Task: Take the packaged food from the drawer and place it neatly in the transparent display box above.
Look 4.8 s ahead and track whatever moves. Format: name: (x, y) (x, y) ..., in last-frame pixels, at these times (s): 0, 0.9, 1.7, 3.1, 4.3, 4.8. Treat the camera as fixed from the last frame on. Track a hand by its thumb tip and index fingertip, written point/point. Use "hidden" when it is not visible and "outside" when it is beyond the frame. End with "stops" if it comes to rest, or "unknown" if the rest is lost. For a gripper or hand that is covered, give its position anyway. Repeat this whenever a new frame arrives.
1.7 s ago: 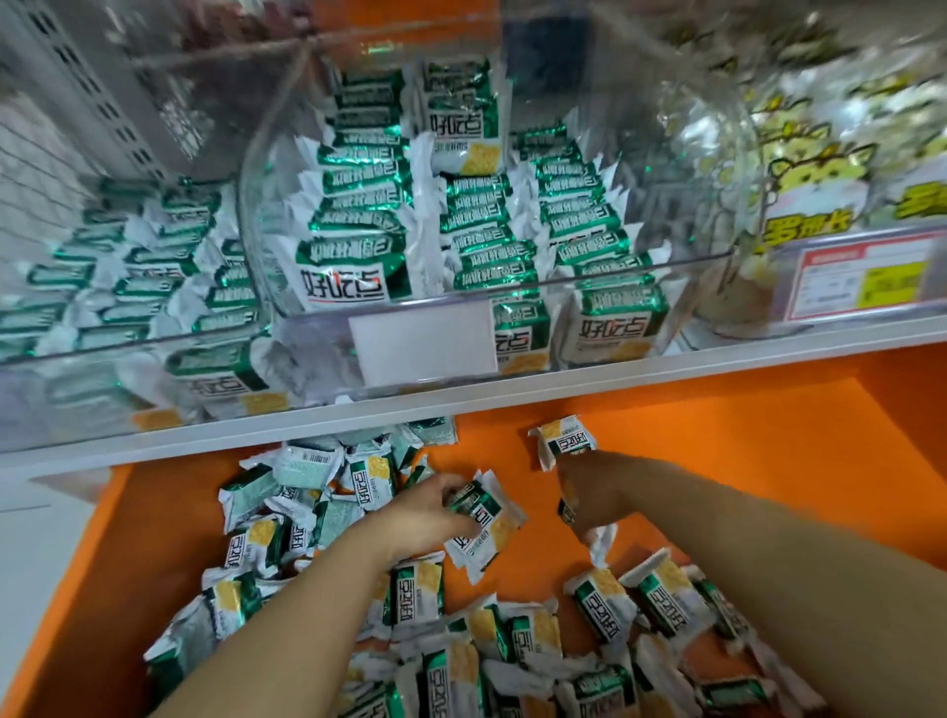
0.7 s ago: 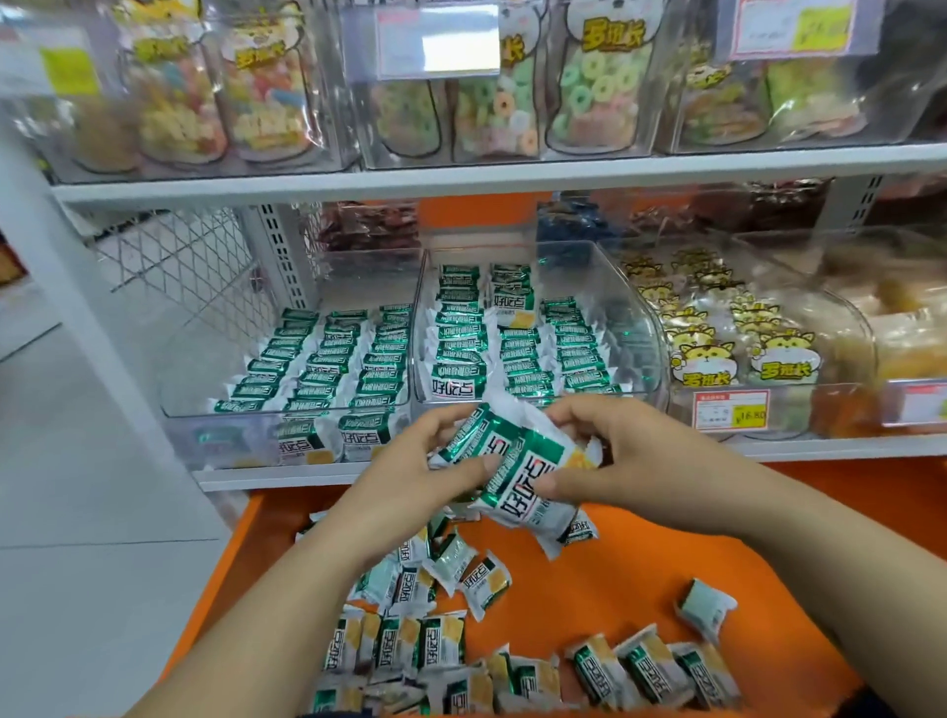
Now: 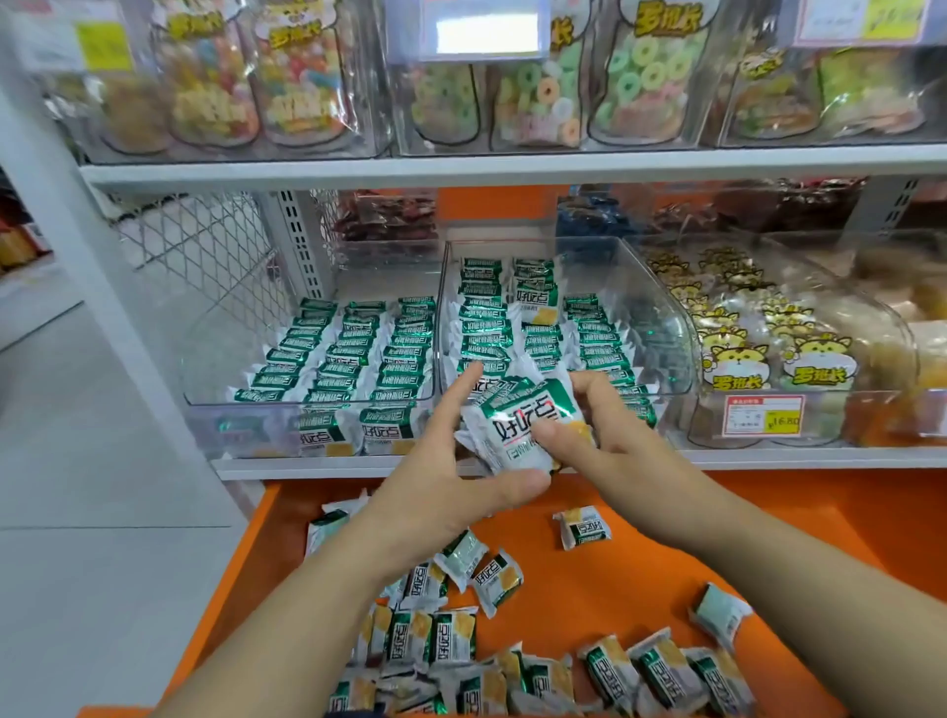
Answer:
small bunch of green-white biscuit packets: (500, 403) (577, 278) (541, 294) stops
green-white biscuit packet: (530, 425) (555, 314) (539, 315) (538, 319) (547, 343) (547, 343)
green-white biscuit packet: (496, 580) (496, 580) (496, 580) (496, 580) (490, 574) (508, 603)
green-white biscuit packet: (460, 557) (460, 557) (460, 557) (460, 557) (466, 546) (480, 572)
left hand: (557, 473)/(493, 347) (482, 370)/(458, 276) (450, 378)/(448, 311) (454, 385)/(447, 314) (434, 579)/(469, 550) (452, 594)/(469, 586)
right hand: (538, 424)/(530, 394) (550, 351)/(571, 263) (531, 337)/(525, 277) (546, 351)/(522, 324) (517, 577)/(485, 551) (525, 591)/(502, 558)

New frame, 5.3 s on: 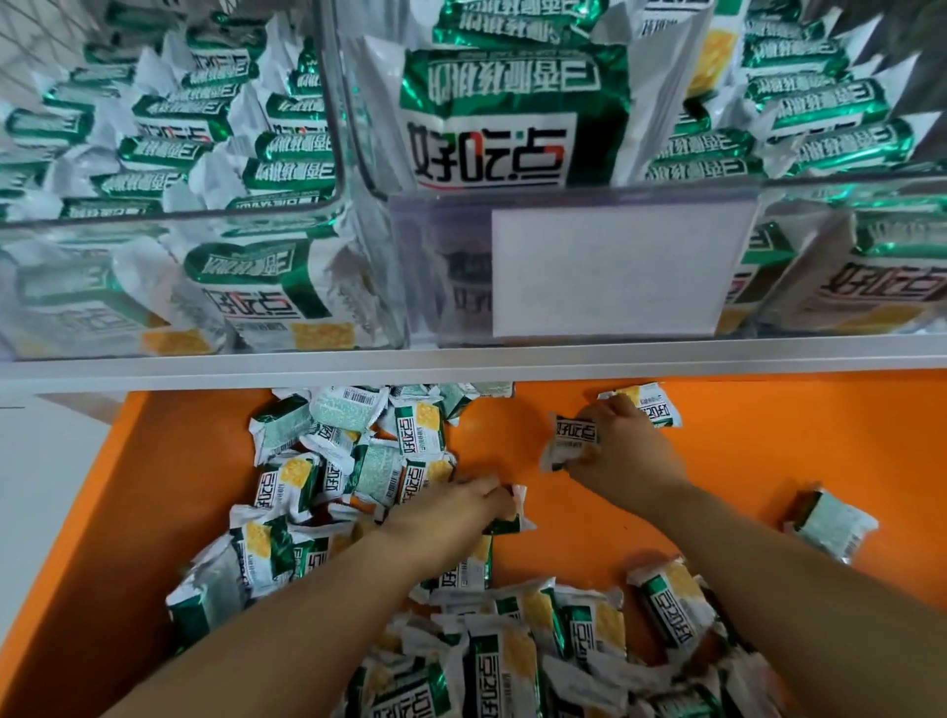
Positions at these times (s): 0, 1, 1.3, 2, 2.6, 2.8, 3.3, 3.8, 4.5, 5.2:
green-white biscuit packet: (571, 440) (522, 502) (541, 506) (516, 537) (517, 558) (524, 546) (657, 688) outside (725, 67) (706, 79)
green-white biscuit packet: (507, 509) (507, 479) (526, 488) (503, 511) (513, 531) (517, 517) (659, 624) hidden outside outside
green-white biscuit packet: (463, 570) (463, 570) (479, 555) (485, 483) (504, 505) (509, 488) (617, 502) hidden outside outside
left hand: (465, 520)/(509, 498) (449, 557)/(452, 511) (467, 556)/(472, 519) (487, 494)/(492, 455) (486, 535)/(501, 469) (494, 543)/(508, 445) (596, 627)/(624, 367) (432, 213)/outside (392, 199)/outside (404, 206)/outside
right hand: (567, 457)/(574, 414) (497, 524)/(512, 447) (527, 519)/(520, 447) (524, 527)/(504, 471) (513, 564)/(506, 476) (528, 561)/(517, 465) outside/(643, 491) unknown

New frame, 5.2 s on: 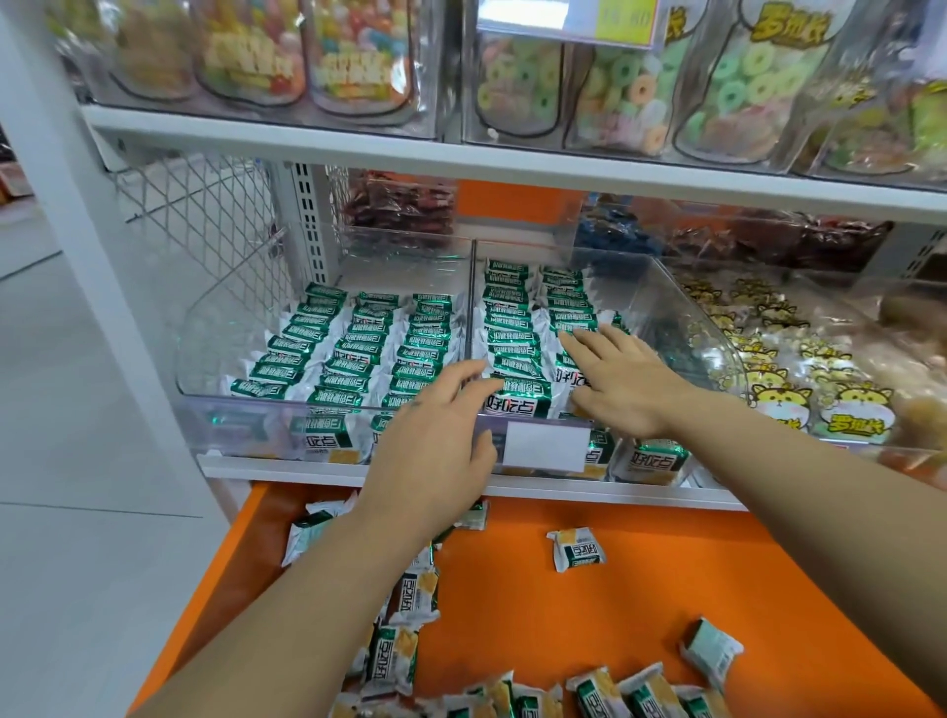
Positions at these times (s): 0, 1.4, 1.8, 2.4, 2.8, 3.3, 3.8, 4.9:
green-white biscuit packet: (576, 549) (571, 544) (558, 587) (598, 603) (635, 384) (594, 397) (586, 399) (590, 406)
left hand: (489, 420)/(506, 363) (464, 535)/(503, 492) (468, 531)/(509, 488) (491, 551)/(513, 487) (499, 453)/(510, 419) (510, 467)/(514, 405) (502, 481)/(512, 417) (617, 590)/(631, 581)
right hand: (569, 380)/(562, 323) (565, 589)/(560, 535) (570, 580)/(550, 547) (578, 601)/(574, 559) (648, 378)/(673, 376) (601, 387)/(630, 372) (600, 412)/(602, 398) (734, 630)/(727, 635)

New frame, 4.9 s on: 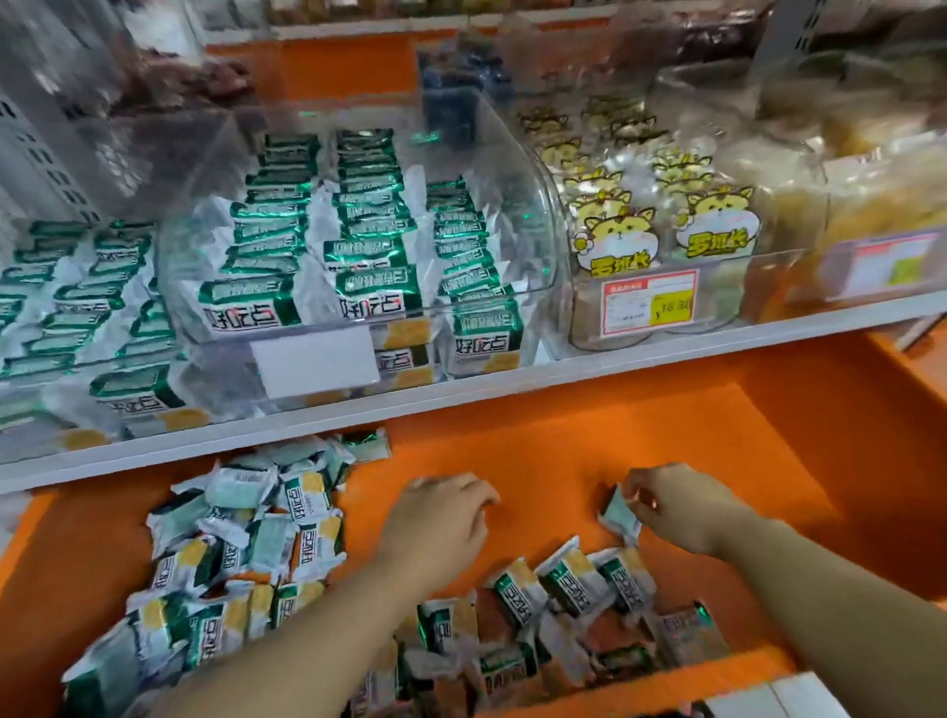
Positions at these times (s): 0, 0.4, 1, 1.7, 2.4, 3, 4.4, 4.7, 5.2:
green-white biscuit packet: (621, 514) (621, 518) (616, 512) (619, 526) (542, 468) (522, 487) (479, 473) (421, 386) (415, 306)
green-white biscuit packet: (519, 592) (519, 592) (521, 608) (514, 539) (493, 487) (501, 468) (448, 463) (377, 377) (373, 274)
green-white biscuit packet: (624, 577) (624, 577) (624, 577) (624, 577) (624, 577) (624, 577) (602, 489) (594, 444) (586, 320)
left hand: (490, 495)/(510, 478) (512, 548)/(529, 531) (509, 605)/(528, 557) (520, 540)/(510, 516) (496, 485)/(489, 473) (504, 436)/(514, 445) (491, 487)/(460, 428) (467, 433)/(394, 336) (491, 388)/(461, 296)
right hand: (628, 495)/(624, 500) (641, 512)/(626, 502) (632, 503)/(600, 472) (613, 517)/(585, 476) (544, 460)/(544, 438) (536, 473)/(521, 435) (601, 517)/(592, 481) (584, 474)/(548, 396) (562, 348)/(514, 282)

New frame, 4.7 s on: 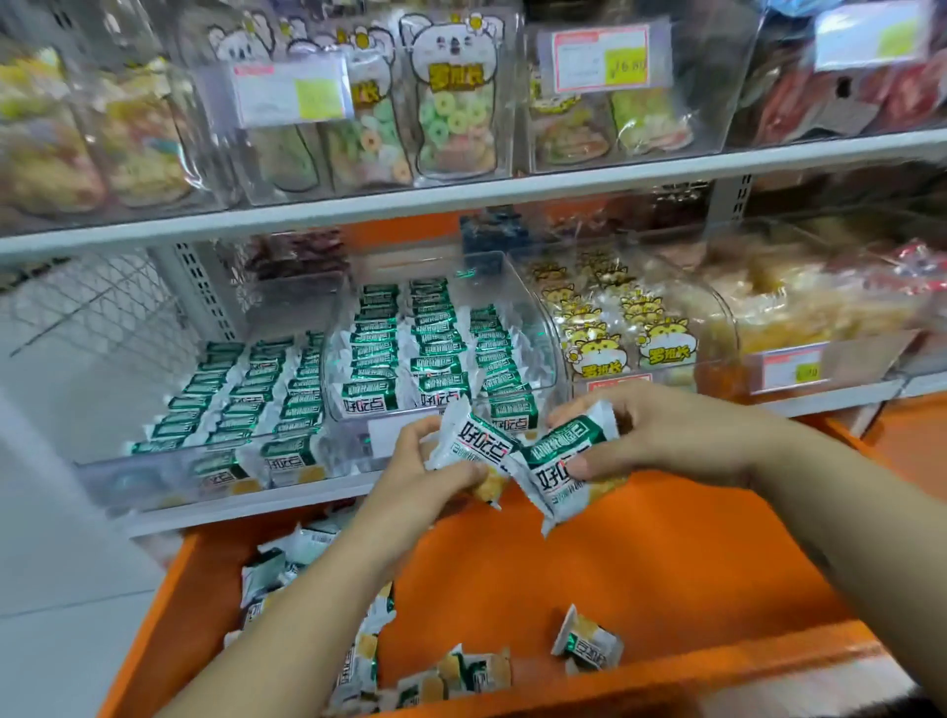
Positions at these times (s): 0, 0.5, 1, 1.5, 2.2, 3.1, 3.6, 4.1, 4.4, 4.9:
green-white biscuit packet: (473, 447) (475, 395) (476, 348) (480, 278) stops
green-white biscuit packet: (453, 437) (456, 383) (461, 340) (475, 259) (483, 275) hidden hidden (479, 276) stops
green-white biscuit packet: (565, 463) (550, 400) (523, 363) (570, 268) (572, 277) (535, 281) (493, 286) (489, 301) (485, 306) (491, 299)
left hand: (503, 463)/(460, 415) (515, 436)/(499, 392) (491, 386)/(505, 316) (494, 288)/(480, 244) (491, 298)/(484, 267) (516, 240)/(517, 239) (486, 288)/(486, 260) (483, 297)/(494, 280) (481, 317)/(475, 294) (487, 305)/(485, 285)
right hand: (560, 478)/(545, 445) (542, 414)/(524, 387) (514, 375)/(508, 353) (558, 269)/(569, 268) (564, 267)/(569, 273) (523, 281)/(534, 286) (525, 307)/(522, 290) stops

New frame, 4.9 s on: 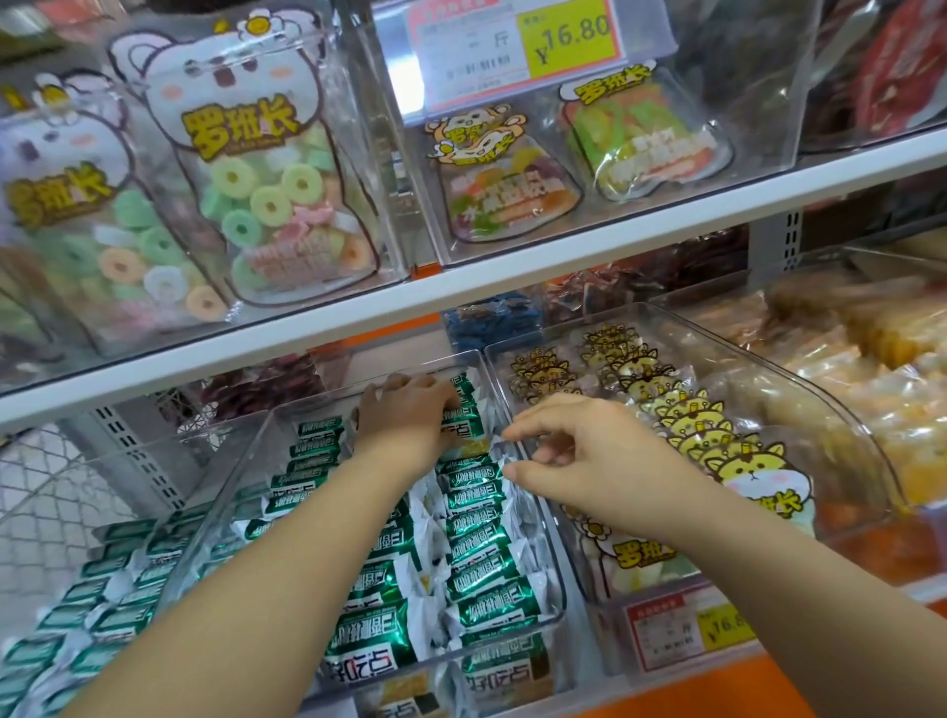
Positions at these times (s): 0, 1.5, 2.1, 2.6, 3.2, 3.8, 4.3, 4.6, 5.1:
green-white biscuit packet: (465, 425) (449, 441) stops
left hand: (463, 430)/(458, 400) outside outside outside outside outside outside outside outside
right hand: (496, 461)/(490, 430) outside outside outside outside outside outside outside outside

